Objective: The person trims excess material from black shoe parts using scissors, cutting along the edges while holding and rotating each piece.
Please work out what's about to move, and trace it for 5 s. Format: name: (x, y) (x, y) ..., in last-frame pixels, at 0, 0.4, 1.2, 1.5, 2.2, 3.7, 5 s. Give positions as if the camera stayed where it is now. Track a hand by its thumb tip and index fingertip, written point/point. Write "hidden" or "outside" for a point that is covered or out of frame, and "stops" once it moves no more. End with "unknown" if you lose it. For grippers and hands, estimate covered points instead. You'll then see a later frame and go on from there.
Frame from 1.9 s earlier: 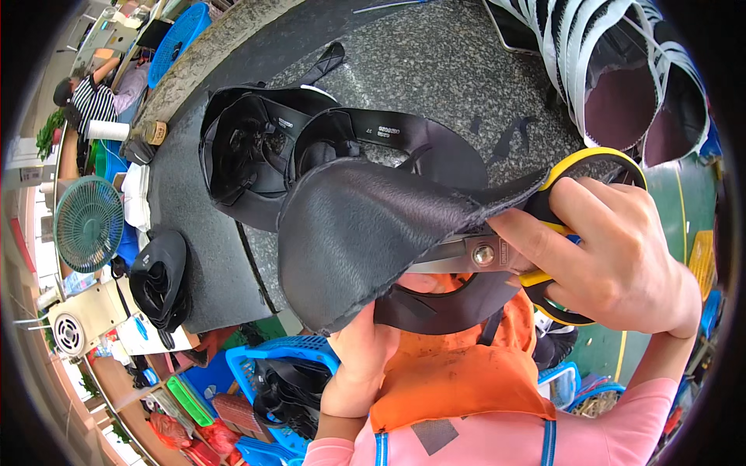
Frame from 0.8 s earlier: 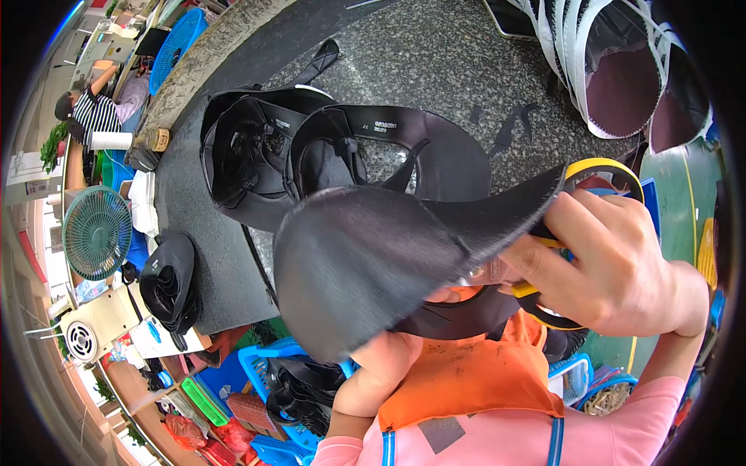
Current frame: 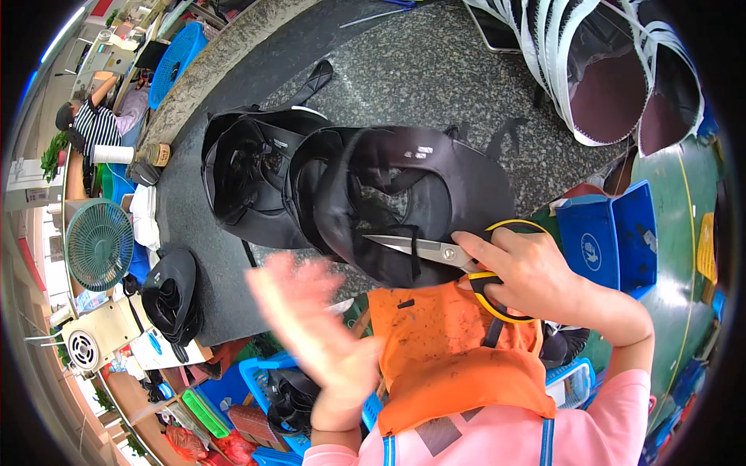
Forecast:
yellow-handled scissors: (464, 256) (506, 241) (516, 239) (521, 238) (521, 240) (518, 251) (566, 265)
black leather shoe upper: (410, 207) (408, 204) (416, 229) (428, 240) (433, 264) (397, 231) (447, 305)
left hand: (369, 329)/(273, 260) (346, 159)/(347, 140) (368, 261)/(340, 213) (381, 268)/(348, 207) (399, 288)/(382, 243) (381, 272)/(375, 236) (388, 289)/(412, 248)
right hand: (484, 284)/(463, 237) (490, 280)/(495, 219) (538, 255)/(507, 208) (550, 255)/(511, 208) (549, 247)/(512, 204) (529, 269)/(511, 220) (580, 248)/(545, 230)

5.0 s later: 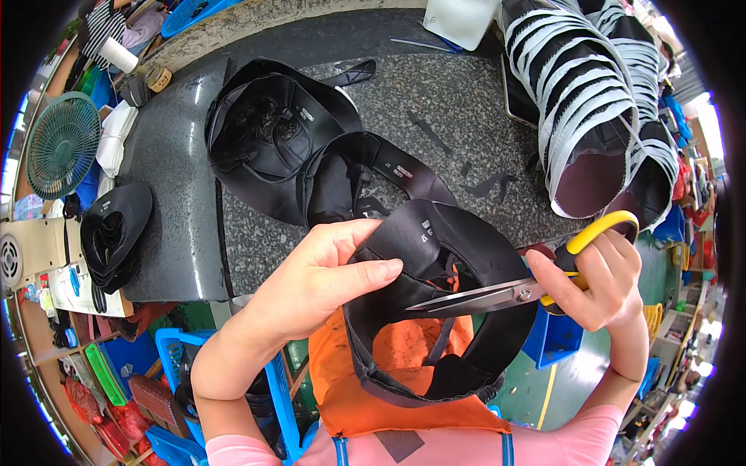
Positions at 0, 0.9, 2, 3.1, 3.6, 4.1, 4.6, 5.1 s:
yellow-handled scissors: (539, 288) (527, 314) (503, 311) (440, 258) (456, 271) (473, 276) (479, 277) (483, 277)
black leather shoe upper: (437, 303) (441, 330) (414, 339) (285, 149) stops
black leather shoe upper: (373, 181) (373, 181) (373, 181) (381, 204) (397, 269) (409, 270) (422, 264) (421, 270)
left hand: (404, 271)/(422, 244) (425, 299)/(447, 275) (396, 316)/(416, 293) (348, 158)/(344, 134) (352, 224)/(367, 223) (359, 248)/(371, 237) (374, 281)/(375, 251) (374, 280)/(378, 255)
right hand: (547, 280)/(532, 255) (554, 291)/(522, 284) (528, 294)/(498, 275) (432, 289)/(441, 242) (452, 301)/(460, 251) (476, 306)/(476, 250) (488, 300)/(477, 251) (498, 302)/(488, 252)

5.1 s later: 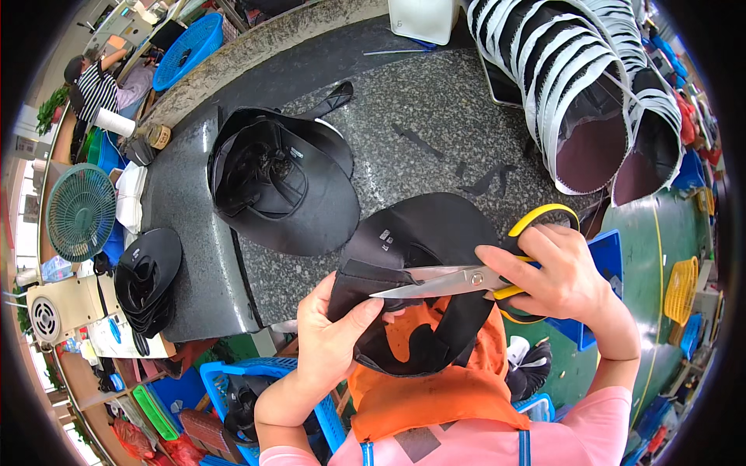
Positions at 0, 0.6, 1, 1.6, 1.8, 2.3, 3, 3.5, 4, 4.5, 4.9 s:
yellow-handled scissors: (490, 277) (488, 283) (513, 285) (513, 303) (525, 286) (531, 295) (531, 299) (538, 299) (528, 308) (396, 199) (429, 206)
black leather shoe upper: (420, 283) (425, 295) (417, 327) (409, 348) (420, 333) (415, 320) (418, 331) (420, 341) (418, 346) (416, 284) (404, 233)
left hand: (377, 298)/(379, 274) (395, 308)/(402, 282) (379, 286)/(394, 285) (409, 306)/(421, 300) (398, 289)/(411, 282) (384, 270)/(399, 258) (402, 289)/(417, 275) (421, 305)/(431, 285) (422, 308)/(432, 291) (359, 261)/(366, 244) (326, 192)/(320, 156)
right hand: (511, 299)/(487, 252) (503, 309)/(481, 254) (522, 296)/(498, 255) (534, 288)/(499, 280) (538, 286)/(511, 269) (550, 297)/(524, 266) (554, 295)/(520, 271) (561, 292)/(523, 272) (544, 297)/(514, 280) (403, 259)/(395, 188) (401, 195)/(388, 163)

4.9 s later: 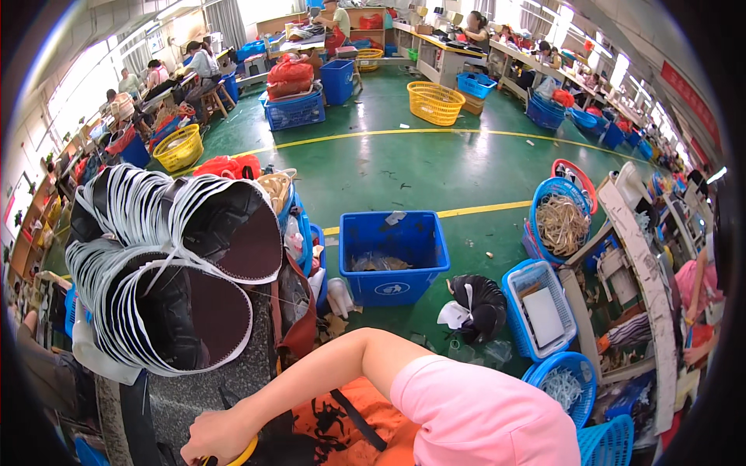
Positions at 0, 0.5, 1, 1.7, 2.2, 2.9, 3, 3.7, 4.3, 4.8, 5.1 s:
yellow-handled scissors: (233, 457) (246, 438) (263, 413) (278, 465) (295, 446) (292, 438) (292, 438) (298, 447) (294, 450) (268, 451) outside
black leather shoe upper: (280, 449) (302, 434) (334, 411) outside outside outside outside outside outside outside outside
left hand: outside (238, 397)/(237, 375) (340, 410)/(319, 368) outside outside outside outside outside outside outside outside
right hand: outside (251, 443)/(227, 432) (268, 428)/(241, 416) (299, 462)/outside (310, 430)/(273, 451) (308, 431)/(268, 443) (308, 430)/(268, 442) (306, 432)/(271, 447) (293, 435)/(268, 450) (288, 448)/(257, 452) (281, 465)/outside

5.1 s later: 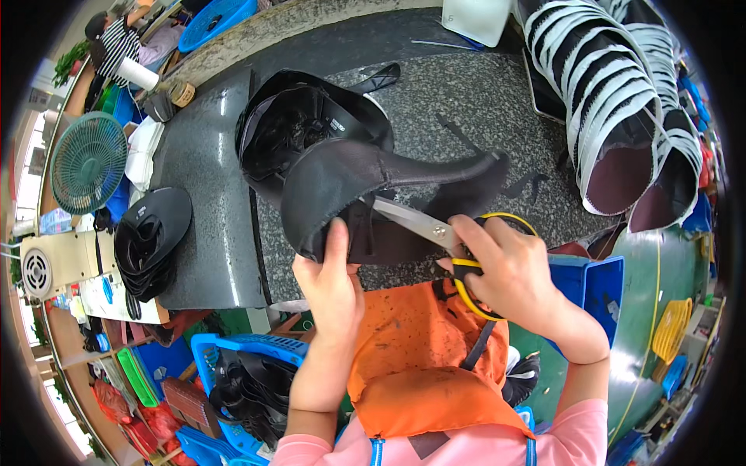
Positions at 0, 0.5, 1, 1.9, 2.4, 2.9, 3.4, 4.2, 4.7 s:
yellow-handled scissors: (455, 240) (501, 242) (523, 249) (515, 251) (503, 259) (443, 272) (454, 263) (451, 256) (454, 271)
black leather shoe upper: (373, 200) (395, 222) (389, 230) (383, 253) (377, 247) (283, 237) (310, 248) (306, 266) (310, 267)
left hand: (340, 226)/(327, 202) (371, 253)/(357, 226) (364, 271)/(343, 229) (331, 267)/(330, 240) (334, 269)/(333, 237) (263, 257)/(245, 220) (266, 269)/(246, 220) (261, 289)/(264, 260) (270, 278)/(276, 249)
right hand: (461, 264)/(459, 228) (513, 263)/(501, 217) (539, 256)/(527, 223) (509, 265)/(511, 239) (493, 257)/(496, 233) (447, 298)/(433, 245) (449, 271)/(454, 237) (458, 262)/(444, 233) (458, 266)/(454, 240)

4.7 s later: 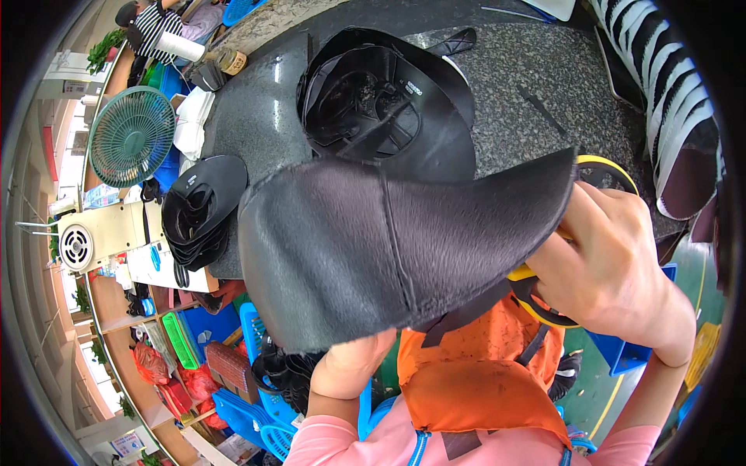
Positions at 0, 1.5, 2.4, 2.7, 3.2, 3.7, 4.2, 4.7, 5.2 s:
yellow-handled scissors: (539, 268) (564, 243) (532, 253) (537, 249) (505, 225) (520, 272) (542, 270) (558, 272) (566, 276)
black leather shoe upper: (390, 114) (390, 114) (389, 131) (392, 145) (457, 274) (471, 239) (476, 255) (487, 266) (488, 264)
black leather shoe upper: (379, 250) (208, 207) (196, 214) stops
left hand: (330, 260)/(338, 227) (168, 215)/(155, 200) (331, 87)/(329, 75) (347, 80)/(344, 60) (424, 238)/(448, 200) (412, 227)/(421, 218) (436, 252)/(441, 228) (441, 275)/(443, 238) (447, 285)/(447, 247)
right hand: (542, 261)/(544, 233) (552, 270)/(558, 224) (518, 285)/(531, 233) (514, 281)/(528, 227) (479, 265)/(487, 202) (504, 301)/(525, 247) (534, 301)/(549, 247) (552, 298)/(560, 246) (560, 293)/(569, 250)

